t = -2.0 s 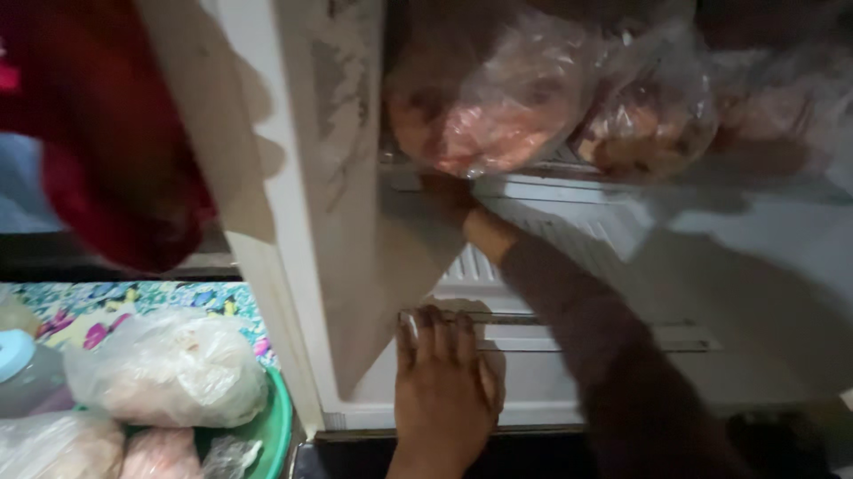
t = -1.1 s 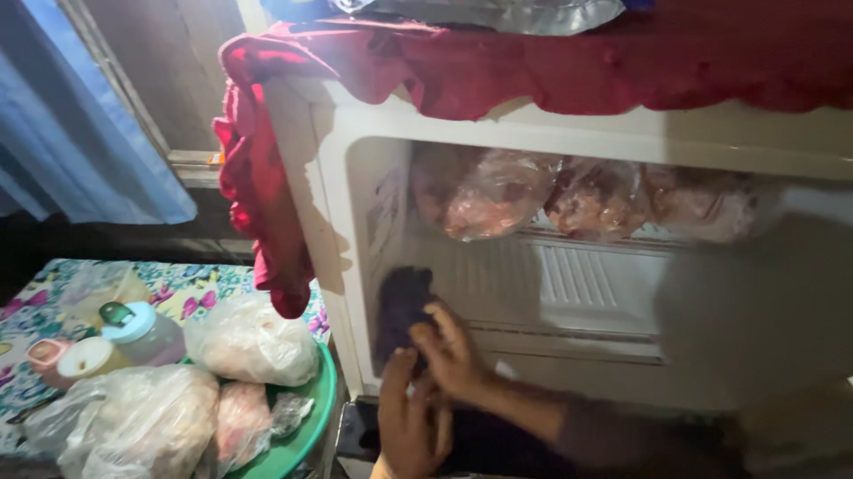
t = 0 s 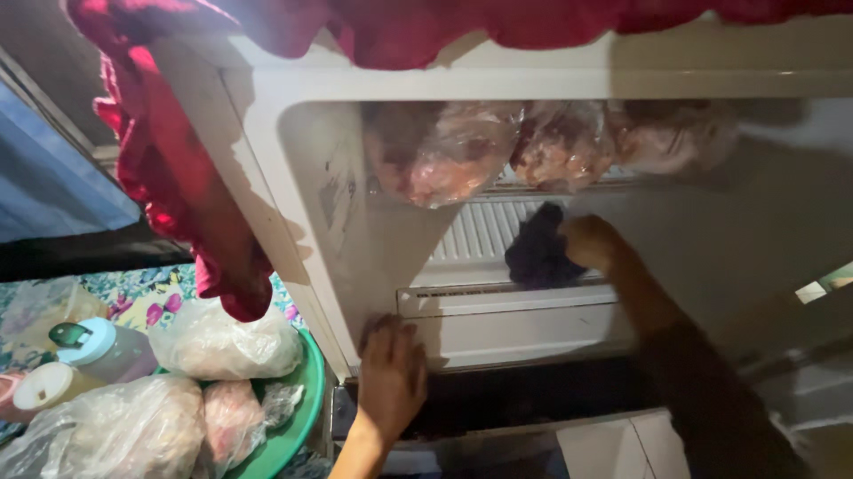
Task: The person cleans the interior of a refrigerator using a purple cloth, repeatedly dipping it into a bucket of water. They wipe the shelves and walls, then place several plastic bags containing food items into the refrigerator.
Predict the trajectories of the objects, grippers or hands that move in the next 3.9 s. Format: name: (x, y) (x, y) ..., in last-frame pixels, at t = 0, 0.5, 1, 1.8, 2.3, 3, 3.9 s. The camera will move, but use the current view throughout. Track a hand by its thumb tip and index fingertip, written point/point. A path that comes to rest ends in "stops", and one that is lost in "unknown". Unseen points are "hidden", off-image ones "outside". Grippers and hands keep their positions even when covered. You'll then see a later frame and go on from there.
purple cleaning cloth: (540, 249) (441, 262) (525, 301) (394, 316) (591, 219) (514, 224) (501, 214)
left hand: (419, 356)/(412, 328) (438, 317)/(410, 283) (433, 318)/(411, 282) (384, 339)/(376, 298) (424, 339)/(412, 305) (453, 335)/(441, 299) (459, 331)/(442, 297)
right hand: (562, 226)/(567, 222) (456, 310)/(451, 307) (502, 340)/(499, 334) (389, 376)/(389, 370) (587, 247)/(587, 245) (516, 235)/(522, 237) (504, 208)/(497, 196)

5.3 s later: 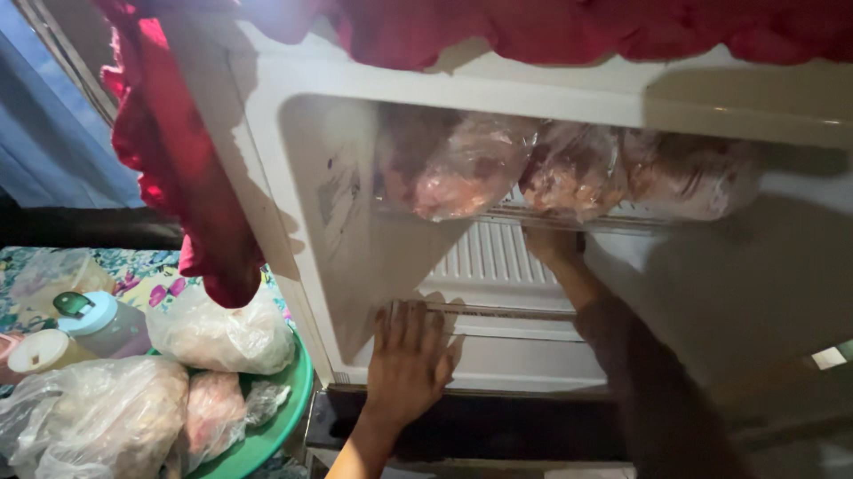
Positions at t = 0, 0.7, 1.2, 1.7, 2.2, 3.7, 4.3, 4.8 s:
purple cleaning cloth: (577, 242) (517, 250) (473, 267) (535, 285) (643, 285) outside (207, 432) (248, 426)
large white plastic bag of food: (107, 416) (107, 416) (107, 416) (107, 416) (107, 416) (107, 416) (107, 416) (179, 405)
left hand: (449, 350)/(436, 313) (446, 353)/(434, 312) (446, 349)/(426, 303) (448, 346)/(429, 304) (443, 356)/(427, 311) outside outside/(60, 477) (146, 390)/(136, 378)
right hand: (532, 224)/(536, 218) (487, 274)/(494, 277) (450, 297)/(440, 289) (510, 294)/(499, 290) (623, 309)/(624, 312) outside (206, 424)/(205, 417) (265, 391)/(251, 401)

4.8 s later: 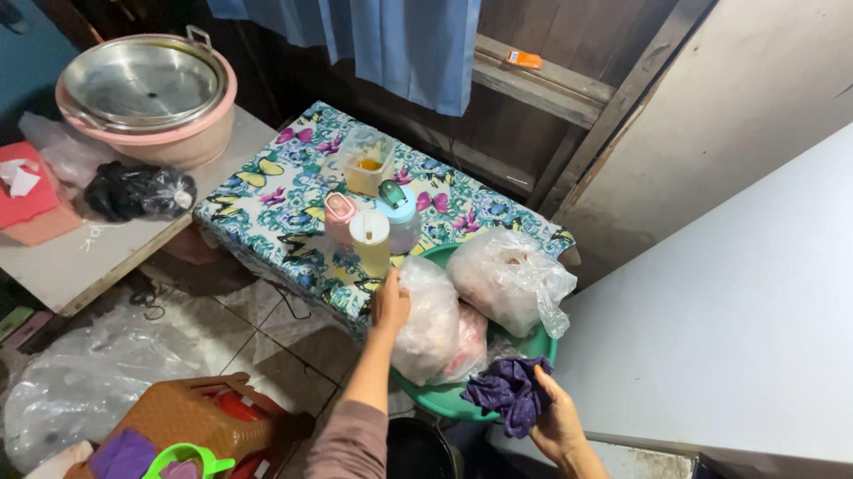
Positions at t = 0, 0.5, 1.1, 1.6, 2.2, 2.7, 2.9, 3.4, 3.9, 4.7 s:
purple cleaning cloth: (509, 390) (487, 387) (498, 383) (424, 314) (420, 348) outside outside outside outside outside
large white plastic bag of food: (426, 319) (418, 319) (420, 348) (423, 419) (414, 475) outside outside outside outside outside
left hand: (402, 289)/(398, 274) (431, 321)/(403, 292) (404, 338)/(392, 324) (374, 408)/(365, 373) (353, 459)/(366, 449) (328, 421)/(318, 404) (326, 461)/(358, 436) outside outside outside
right hand: (538, 370)/(517, 368) (513, 362)/(494, 362) (525, 363)/(503, 355) (469, 343)/(432, 334) (463, 347)/(430, 331) outside outside/(463, 476) outside outside outside

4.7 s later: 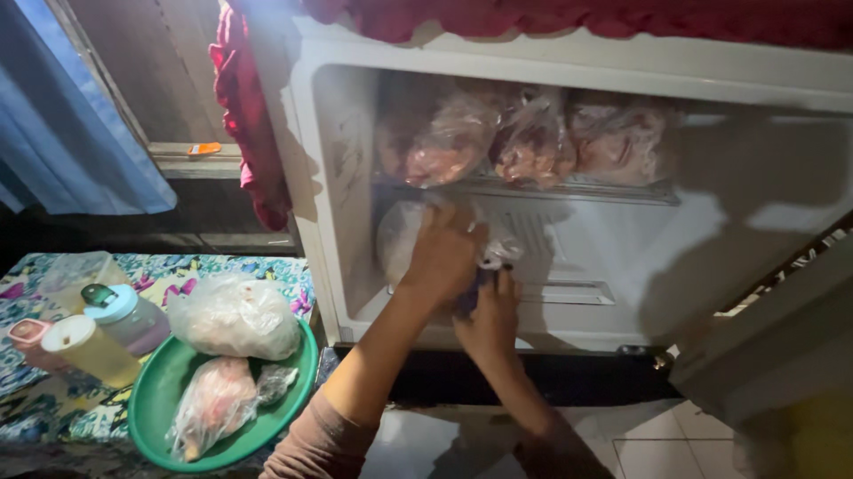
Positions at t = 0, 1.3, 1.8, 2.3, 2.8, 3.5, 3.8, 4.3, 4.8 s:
purple cleaning cloth: (473, 286) (375, 318) (277, 354) (302, 286) (313, 288) (325, 291) (332, 306) hidden hidden
large white plastic bag of food: (424, 243) (453, 224) stops
knotted translucent bag of meat: (235, 317) (235, 317) (235, 317) (235, 317) (248, 315) (253, 328) (251, 330) (175, 356) (170, 447)
left hand: (474, 252)/(482, 230) (307, 350)/(306, 326) (122, 439)/(119, 424) (203, 390)/(175, 366) (251, 348)/(205, 297) (257, 317)/(252, 310) (230, 317)/(232, 321) (137, 332)/(122, 336) (91, 417)/(75, 400)
right hand: (453, 305)/(480, 265) (349, 331)/(362, 299) (246, 370)/(267, 346) (295, 304)/(307, 277) (267, 315)/(269, 285) (323, 277)/(337, 273) (336, 290)/(349, 285) (208, 339)/(183, 349) (202, 440)/(179, 455)

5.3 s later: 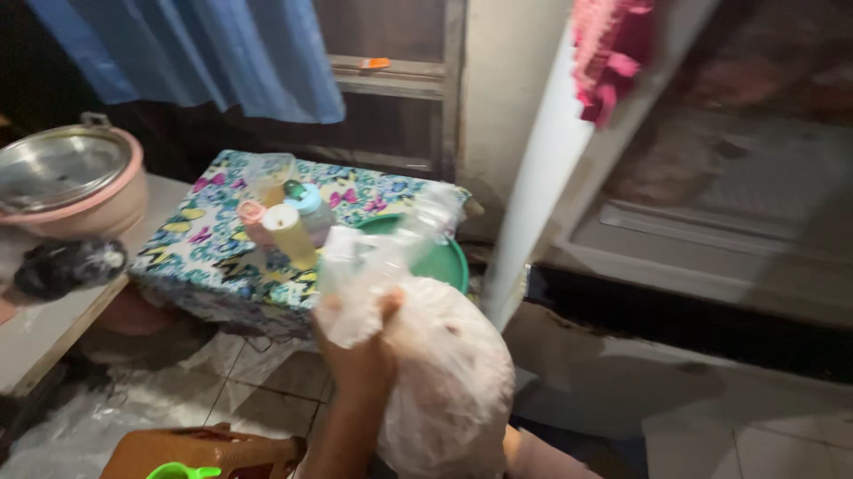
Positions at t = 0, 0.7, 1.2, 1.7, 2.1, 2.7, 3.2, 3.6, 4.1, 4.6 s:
purple cleaning cloth: hidden (761, 427) (749, 356) (723, 303) (747, 292) (837, 247) (792, 240) (795, 233) (787, 232) (784, 231)
large white plastic bag of food: (673, 166) (673, 166) (673, 166) (673, 166) (673, 166) (673, 166) (673, 166) (673, 166) (673, 166) (611, 173)
knotted translucent bag of meat: (437, 373) (741, 323) (821, 256) (844, 210) (804, 191) (788, 190) (771, 186) (775, 186) (740, 181) (740, 181)
left hand: (388, 298)/(378, 296) (828, 246)/(804, 226) outside outside (809, 238)/outside (779, 212)/(823, 146) (759, 200)/(816, 144) (767, 204)/(823, 149) (675, 180)/(661, 155) (614, 160)/(610, 165)
right hand: (431, 407)/(405, 409) (710, 381)/(686, 359) (783, 336)/(753, 324) (771, 286)/(750, 277) (793, 254)/(760, 265) outside/(848, 219) (798, 215)/(796, 213) (795, 208)/(792, 206) (785, 204)/(801, 200) (791, 199)/(779, 206)

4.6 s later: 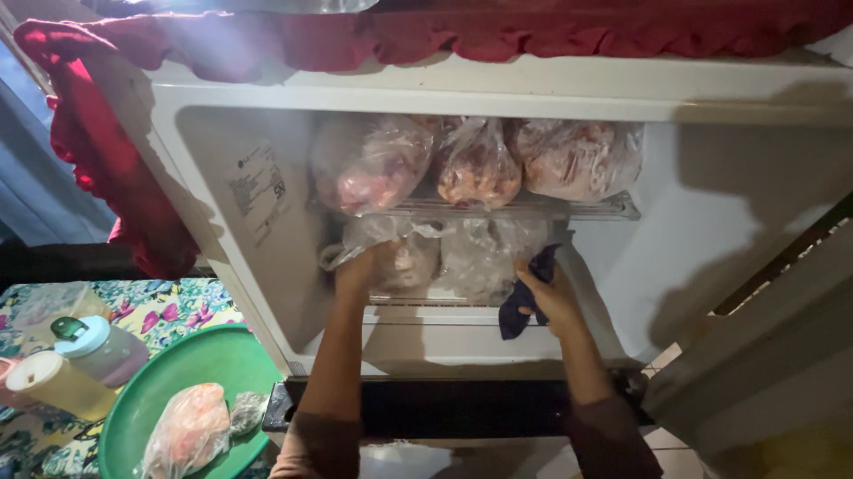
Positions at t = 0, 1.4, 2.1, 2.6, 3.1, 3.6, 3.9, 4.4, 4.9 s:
purple cleaning cloth: (525, 293) (327, 393) (226, 454) (235, 447) (243, 441) (165, 387) (236, 413) (384, 465) (560, 411)
large white plastic bag of food: (393, 255) (392, 231) stops
small clear bag of pink meat: (188, 428) (188, 428) (188, 428) (200, 431) (190, 436) (100, 454) (95, 474) (271, 436) (575, 328)
left hand: (392, 243)/(397, 246) (294, 402)/(280, 372) outside (209, 473)/(174, 453) (187, 454)/(186, 443) outside/(83, 469) outside (186, 432)/(206, 409) (597, 360)/(610, 347)
right hand: (519, 265)/(522, 269) (327, 381)/(320, 355) (220, 436)/(222, 429) (229, 428)/(233, 422) (239, 426)/(244, 419) (150, 394)/(133, 394) (116, 453)/(103, 454) (402, 437)/(386, 413) (581, 373)/(559, 354)

